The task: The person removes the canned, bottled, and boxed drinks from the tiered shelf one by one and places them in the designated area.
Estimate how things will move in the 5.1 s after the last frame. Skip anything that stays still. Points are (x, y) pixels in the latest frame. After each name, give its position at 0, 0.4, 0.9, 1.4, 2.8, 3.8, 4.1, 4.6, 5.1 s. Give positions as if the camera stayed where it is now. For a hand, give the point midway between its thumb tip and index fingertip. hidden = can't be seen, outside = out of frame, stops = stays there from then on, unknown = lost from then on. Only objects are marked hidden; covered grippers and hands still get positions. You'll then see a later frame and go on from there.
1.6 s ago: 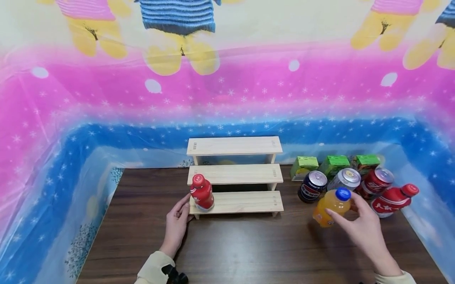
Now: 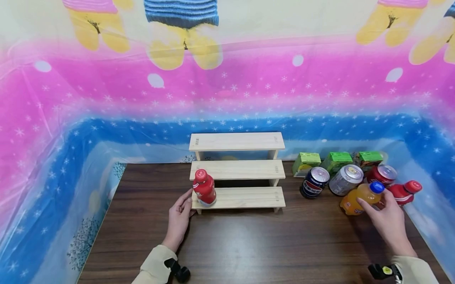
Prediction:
red bottle with red cap: (204, 188) (204, 188) (204, 188) (204, 188) (204, 188) (204, 188) (204, 186) (207, 187) (230, 192)
right hand: (356, 190) (357, 191) (358, 194) (367, 199) (281, 177) (210, 179) (201, 182) (203, 184) (224, 188)

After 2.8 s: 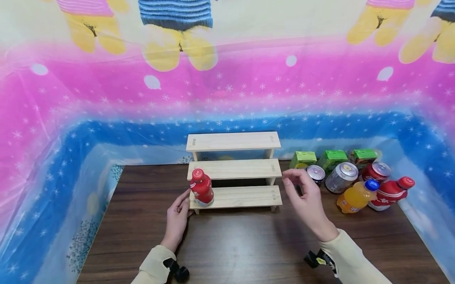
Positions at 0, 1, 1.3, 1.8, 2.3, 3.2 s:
red bottle with red cap: (201, 188) (201, 188) (202, 186) (204, 187) (227, 192) (301, 194)
right hand: (276, 175) (207, 179) (198, 182) (200, 184) (221, 188) (295, 190)

